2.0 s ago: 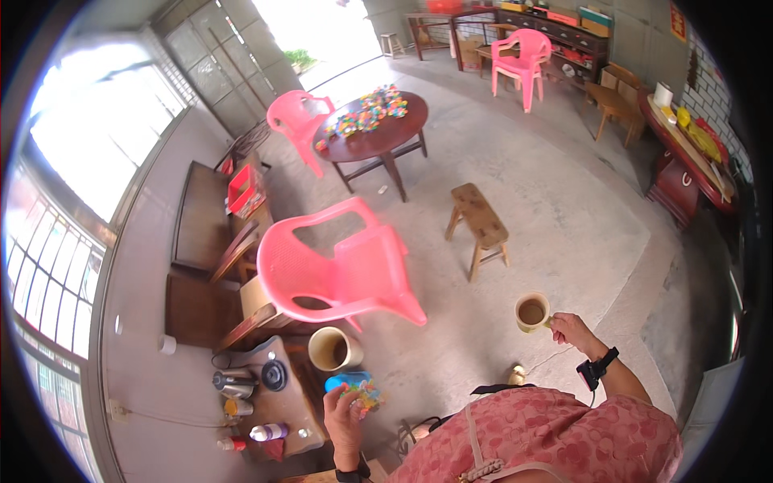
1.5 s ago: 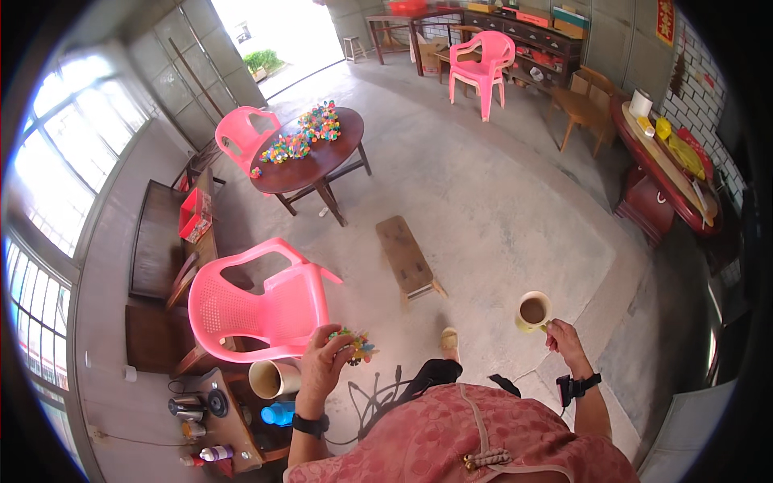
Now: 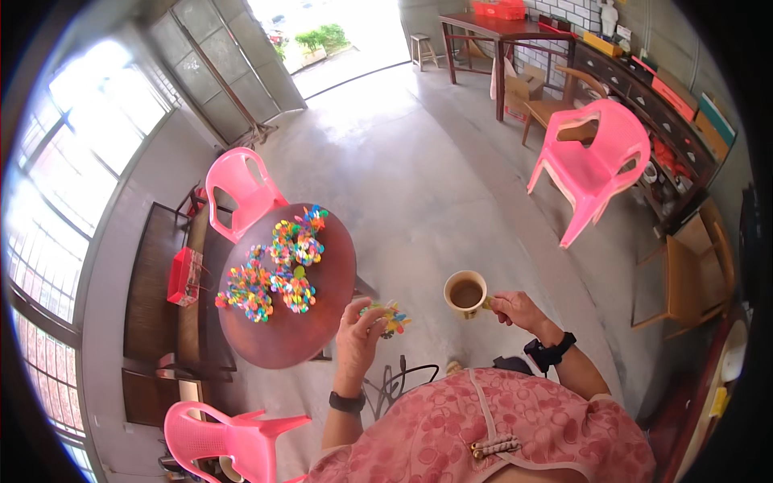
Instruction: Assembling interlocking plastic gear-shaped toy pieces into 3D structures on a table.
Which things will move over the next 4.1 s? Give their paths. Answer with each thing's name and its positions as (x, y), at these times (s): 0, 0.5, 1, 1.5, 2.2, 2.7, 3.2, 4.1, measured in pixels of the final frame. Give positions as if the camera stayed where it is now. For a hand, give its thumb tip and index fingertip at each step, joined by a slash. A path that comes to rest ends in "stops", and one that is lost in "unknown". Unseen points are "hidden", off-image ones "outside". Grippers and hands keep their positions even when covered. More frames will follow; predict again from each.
yellow-green mug: (466, 295) (411, 184) (354, 144) (287, 139) (223, 178) (206, 194) (204, 204) (204, 201)
multicolored ring-shaped gear toy assembly: (389, 320) (363, 236) (304, 183) (281, 182) (252, 195) (240, 208) (246, 211) (245, 220)
left hand: (384, 319)/(382, 309) (355, 230)/(350, 227) (301, 188)/(297, 189) (265, 188)/(261, 192) (251, 195)/(249, 199) (236, 212)/(235, 217) (243, 213)/(244, 217) (240, 223)/(241, 230)
right hand: (494, 298)/(498, 311) (427, 174)/(437, 183) (365, 134)/(373, 137) (291, 128)/(299, 129) (224, 169)/(230, 170) (205, 186)/(211, 184) (202, 195)/(208, 193) (201, 192)/(207, 191)

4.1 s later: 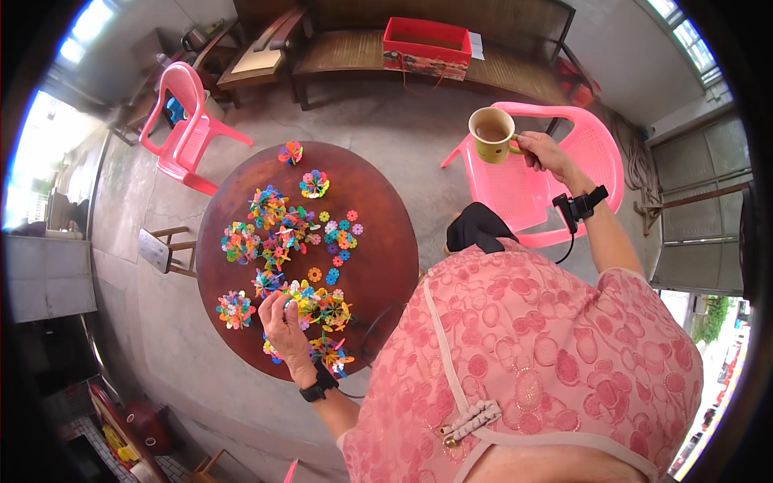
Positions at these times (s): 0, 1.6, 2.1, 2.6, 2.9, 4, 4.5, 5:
yellow-green mug: (492, 135) (396, 75) (352, 50) (360, 54) stops
multicolored ring-shaped gear toy assembly: (302, 304) (334, 380) (350, 281) (340, 200) (347, 212) (400, 311) (360, 287) (406, 248)
pink plastic armchair: (537, 179) (537, 179) (537, 179) (537, 179) (537, 179) (457, 150) (428, 126) (411, 136)
left hand: (293, 297)/(287, 292) (321, 390)/(319, 386) (333, 292)/(334, 296) (322, 203)/(324, 211) (338, 215)/(334, 218) (396, 323)/(394, 325) (357, 299)/(360, 305) (411, 254)/(404, 264)
right hand: (517, 132)/(520, 147) (419, 73)/(425, 87) (372, 61)/(374, 69) (376, 63)/(376, 70) (378, 60)/(378, 66) (464, 123)/(451, 120) (429, 108)/(416, 107) (416, 113)/(398, 114)

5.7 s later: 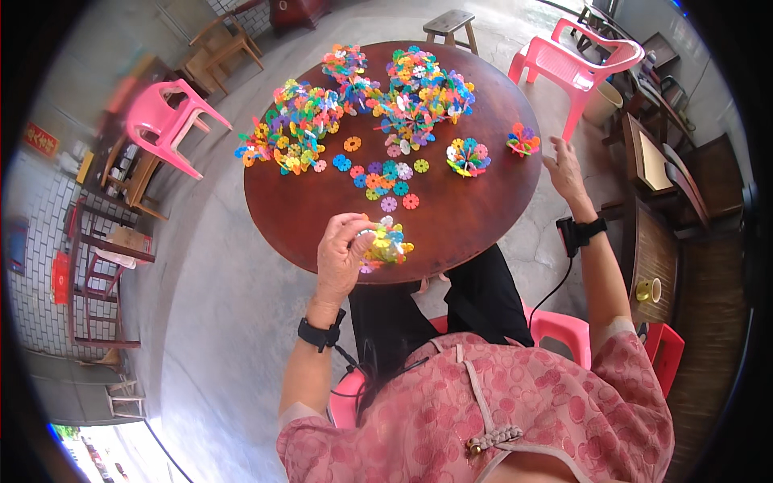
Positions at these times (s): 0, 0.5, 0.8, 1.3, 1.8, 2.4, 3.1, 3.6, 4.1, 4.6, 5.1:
multicolored ring-shaped gear toy assembly: (384, 244) (380, 219) (396, 212) (378, 213) (381, 185) (377, 154) (370, 205) (344, 198) (352, 204) (352, 185) (360, 188)
pink plastic armchair: (550, 336) (550, 336) (550, 336) (550, 336) (555, 319) (342, 403) (549, 334) stops
left hand: (374, 231)/(370, 223) (364, 202)/(364, 199) (379, 191)/(382, 190) (359, 195)/(361, 192) (362, 162)/(364, 162) (359, 126)/(364, 130) (334, 181)/(347, 182) (306, 175)/(320, 176) (314, 177)/(330, 181) (318, 163)/(331, 165) (289, 179)/(282, 171)
right hand: (547, 154)/(554, 137) (528, 173)/(525, 175) (529, 183)/(525, 183) (568, 288)/(572, 285) (569, 340)/(578, 319) (548, 371)/(556, 364) (506, 228)/(498, 212) (513, 201)/(513, 205) (513, 218)/(508, 218) (521, 216)/(520, 217) (532, 202)/(547, 195)

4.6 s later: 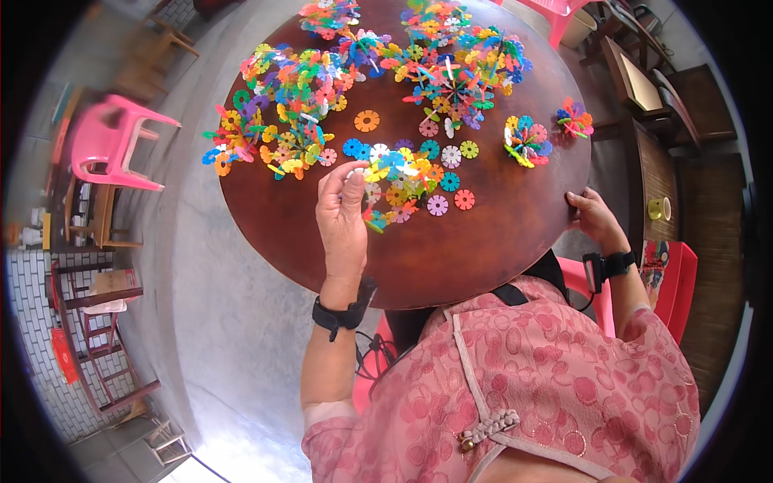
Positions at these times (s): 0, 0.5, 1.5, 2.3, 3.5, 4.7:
multicolored ring-shaped gear toy assembly: (396, 185) (403, 185) (403, 185) (424, 172) (381, 173) (355, 176)
left hand: (353, 171)/(366, 165) (305, 195)/(285, 181) (270, 249)/(271, 241) (418, 185)/(390, 139) (367, 186)/(341, 156) (311, 179)/(325, 167)
right hand: (570, 188)/(565, 187) (581, 174)/(586, 160) (573, 146)/(570, 132) (447, 139)/(432, 120) (417, 140)/(414, 141) (407, 211)/(378, 193)

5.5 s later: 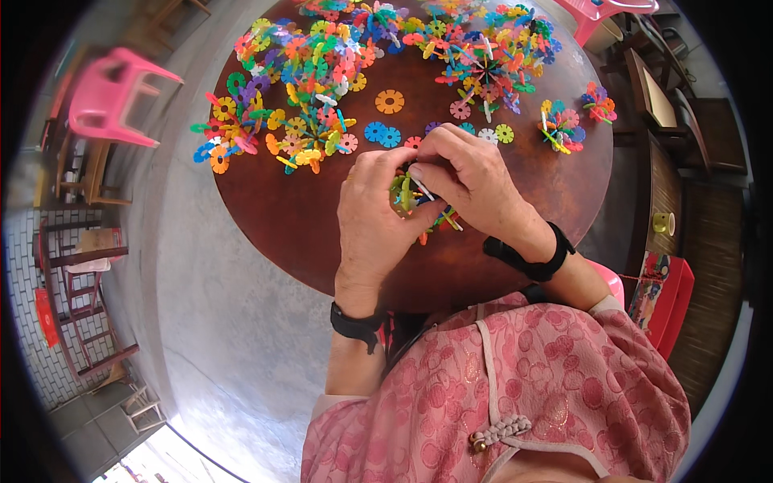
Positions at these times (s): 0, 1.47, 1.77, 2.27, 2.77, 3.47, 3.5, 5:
multicolored ring-shaped gear toy assembly: (422, 203) (456, 226) (452, 236) (455, 264) stops
short chain of plastic gear pieces: hidden hidden hidden (457, 129) (408, 160) (456, 144) (524, 104) hidden
small bunch of plastic gear pieces: hidden hidden hidden hidden (368, 145) (393, 232) (381, 232) (371, 199)
left hand: (436, 206)/(408, 152) (439, 184)/(416, 169) (408, 173)/(404, 179) (451, 198)/(422, 158) (411, 169)/(390, 150) (403, 186)/(399, 199) (390, 186)/(387, 200) (379, 177)/(378, 173)
right hand: (418, 163)/(433, 155) (428, 186)/(438, 164) (416, 202)/(426, 174) (456, 110)/(448, 95) (424, 160)/(422, 138) (476, 157)/(486, 143) (530, 121)/(534, 114) (440, 153)/(452, 149)

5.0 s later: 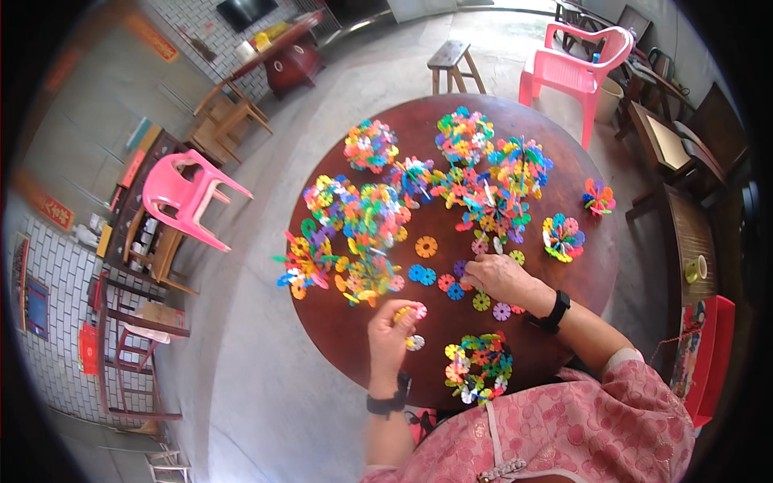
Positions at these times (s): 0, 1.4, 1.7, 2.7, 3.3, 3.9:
small bunch of plastic gear pieces: (411, 324) (427, 299) (433, 300) (428, 312) (442, 316) (445, 320)
left hand: (416, 308)/(416, 304) (453, 308)/(421, 264) (457, 312)/(425, 264) (442, 306)/(439, 301) (456, 320)/(449, 289) (462, 332)/(464, 322)
right hand: (466, 282)/(476, 276) (437, 311)/(437, 301) (439, 311)/(441, 304) (462, 282)/(458, 283) (442, 318)/(445, 309) (451, 322)/(458, 316)

